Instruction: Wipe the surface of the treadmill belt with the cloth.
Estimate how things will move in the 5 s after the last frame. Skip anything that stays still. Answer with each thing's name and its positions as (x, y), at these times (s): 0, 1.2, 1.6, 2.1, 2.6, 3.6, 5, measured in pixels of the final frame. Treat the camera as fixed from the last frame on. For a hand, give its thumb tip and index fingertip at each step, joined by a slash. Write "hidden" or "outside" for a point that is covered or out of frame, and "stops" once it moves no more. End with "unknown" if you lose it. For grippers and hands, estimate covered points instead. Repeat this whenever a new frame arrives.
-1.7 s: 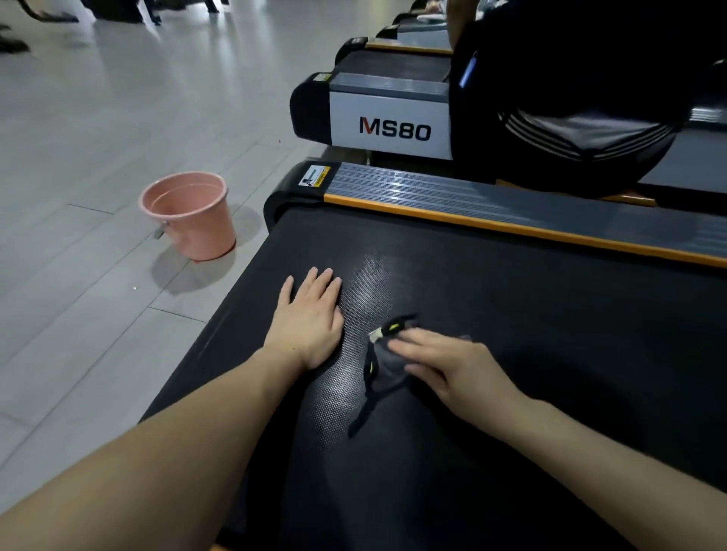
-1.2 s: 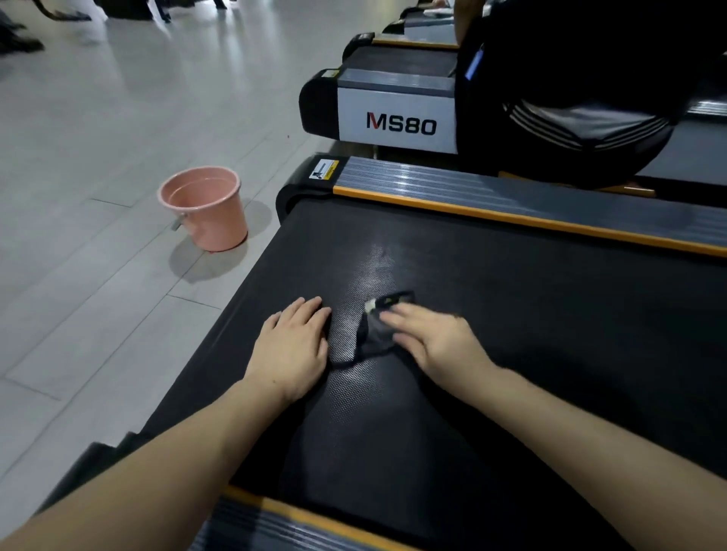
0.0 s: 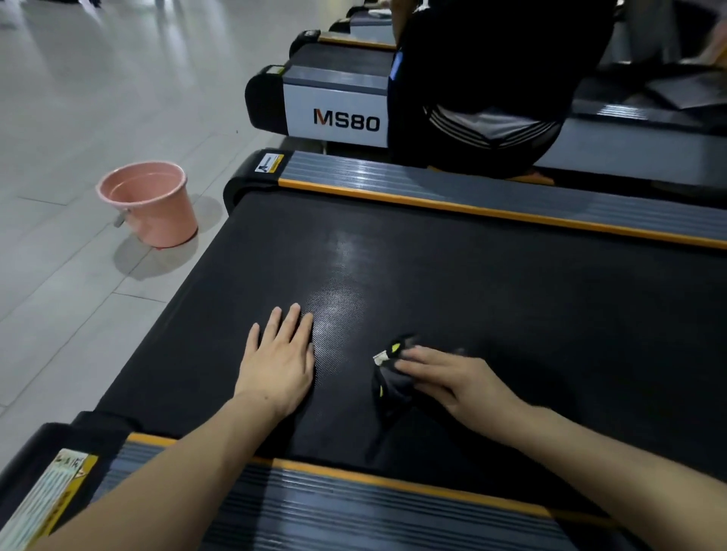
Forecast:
dark gray cloth: (394, 375) (424, 439) (423, 321) (391, 351) (351, 417) (290, 415) (280, 338)
left hand: (309, 341)/(306, 310) (279, 395)/(279, 365) (276, 399)/(278, 366) (242, 394)/(249, 363) (238, 396)/(246, 363) (217, 382)/(221, 354) (216, 349)/(226, 342)
right hand: (415, 386)/(398, 364) (442, 463)/(428, 430) (435, 323)/(433, 304) (404, 353)/(397, 332) (369, 409)/(355, 386) (311, 420)/(299, 396) (293, 342)/(284, 323)

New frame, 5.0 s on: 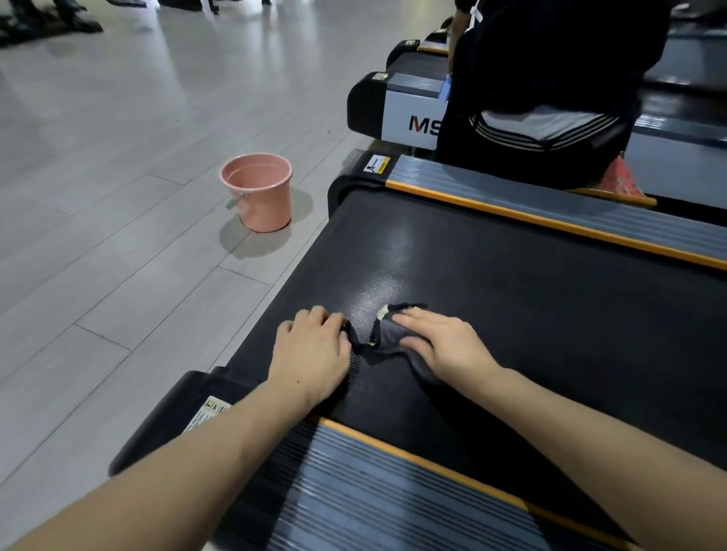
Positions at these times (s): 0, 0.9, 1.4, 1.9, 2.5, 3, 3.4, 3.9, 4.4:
dark gray cloth: (392, 332) (411, 209) (383, 207) (359, 200) (354, 199) (356, 253) (350, 202) (355, 202) (389, 222)
left hand: (343, 332)/(342, 327) (340, 258)/(349, 243) (325, 257)/(329, 238) (325, 258)/(326, 237) (324, 259)/(323, 239) (317, 257)/(318, 238) (315, 258)/(317, 248) (315, 257)/(317, 245) (321, 260)/(326, 247)
right hand: (405, 338)/(397, 318) (417, 212)/(415, 202) (393, 204)/(388, 196) (371, 199)/(366, 196) (363, 198)/(357, 192) (371, 256)/(362, 241) (361, 204)/(356, 198) (365, 204)/(359, 196) (401, 224)/(395, 212)

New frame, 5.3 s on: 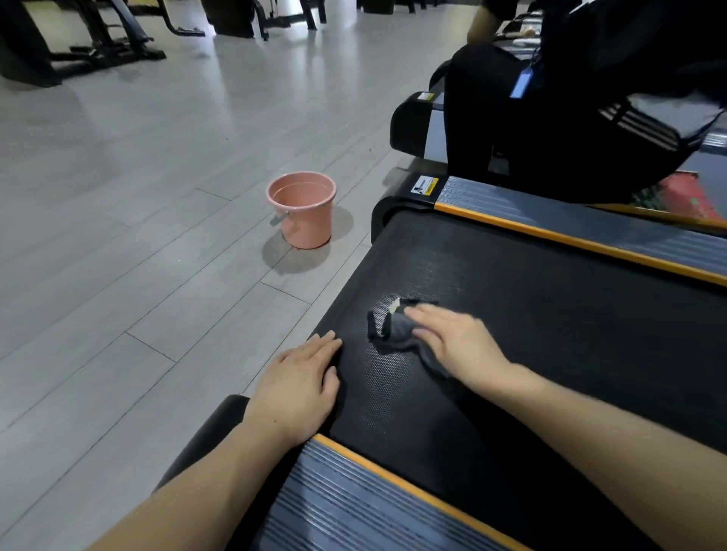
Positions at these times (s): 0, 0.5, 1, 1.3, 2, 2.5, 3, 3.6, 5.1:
dark gray cloth: (402, 328) (391, 296) (374, 262) (373, 247) (407, 287) (438, 306) (458, 324) (445, 345) (301, 377)
left hand: (331, 363)/(339, 333) (336, 356)/(334, 329) (339, 357)/(336, 324) (339, 356)/(336, 322) (335, 359)/(334, 332) (341, 365)/(338, 338) (347, 374)/(345, 348) (349, 400)/(347, 366) (262, 384)/(258, 381)
right hand: (418, 330)/(408, 311) (405, 302)/(399, 285) (387, 264)/(383, 255) (387, 243)/(379, 235) (418, 295)/(412, 280) (453, 310)/(447, 292) (475, 332)/(466, 311) (463, 352)/(454, 330) (314, 371)/(301, 355)

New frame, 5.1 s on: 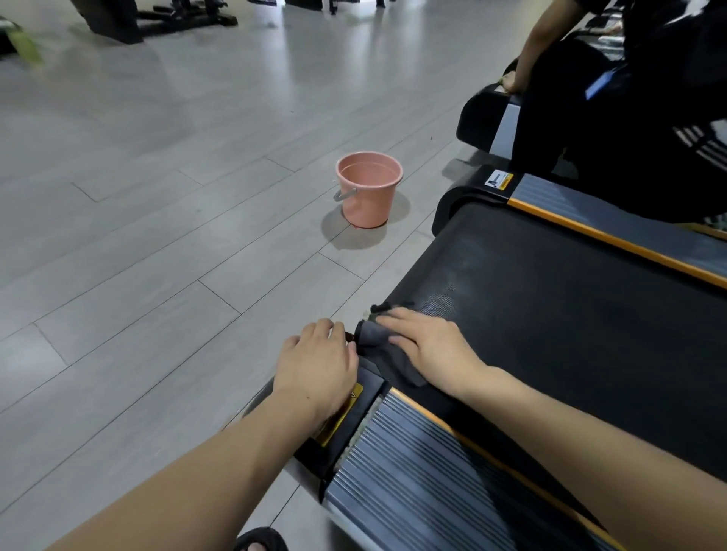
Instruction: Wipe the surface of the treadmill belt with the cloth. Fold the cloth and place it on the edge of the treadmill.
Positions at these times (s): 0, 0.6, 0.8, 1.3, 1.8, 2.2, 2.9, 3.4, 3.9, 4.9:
dark gray cloth: (381, 340) (357, 340) (391, 279) (432, 246) (414, 260) (452, 207) (501, 297) (570, 433) outside outside
left hand: (348, 339)/(339, 337) (334, 351)/(325, 351) (335, 346)/(326, 345) (377, 298)/(368, 299) (409, 281)/(402, 272) (418, 274)/(413, 268) (443, 315)/(434, 302) (492, 413)/(478, 375) outside/(432, 500) (515, 527)/(534, 476)
right hand: (394, 336)/(382, 320) (369, 334)/(353, 320) (404, 278)/(395, 268) (445, 245)/(436, 237) (426, 254)/(414, 248) (466, 204)/(459, 200) (513, 305)/(509, 286) (598, 440)/(584, 402) outside outside

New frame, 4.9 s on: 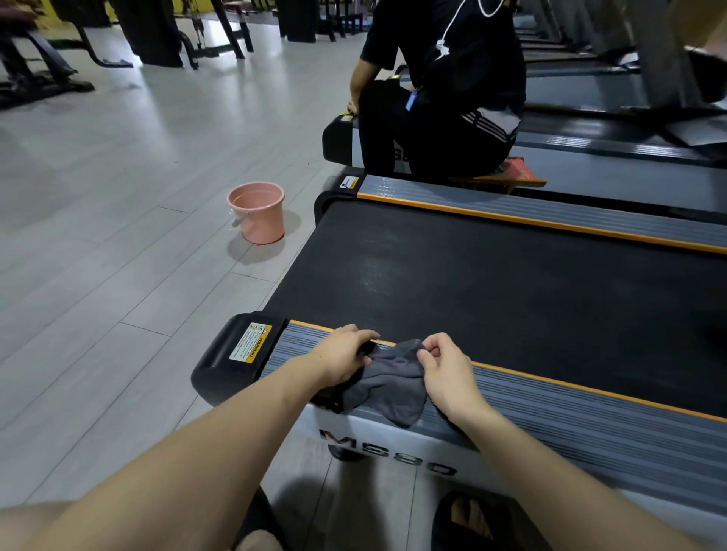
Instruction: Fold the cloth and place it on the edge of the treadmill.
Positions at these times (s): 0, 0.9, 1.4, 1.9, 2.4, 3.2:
dark gray cloth: (389, 381) (351, 395) (357, 393) (358, 392) (357, 390) (368, 373)
left hand: (367, 356)/(376, 332) (327, 337)/(325, 343) (327, 350)/(337, 350) (339, 339)/(335, 337) (342, 331)/(344, 323) (356, 381)/(362, 349)
right hand: (424, 351)/(422, 352) (392, 345)/(394, 332) (401, 350)/(389, 345) (410, 349)/(406, 356) (392, 359)/(390, 354) (376, 386)/(382, 348)

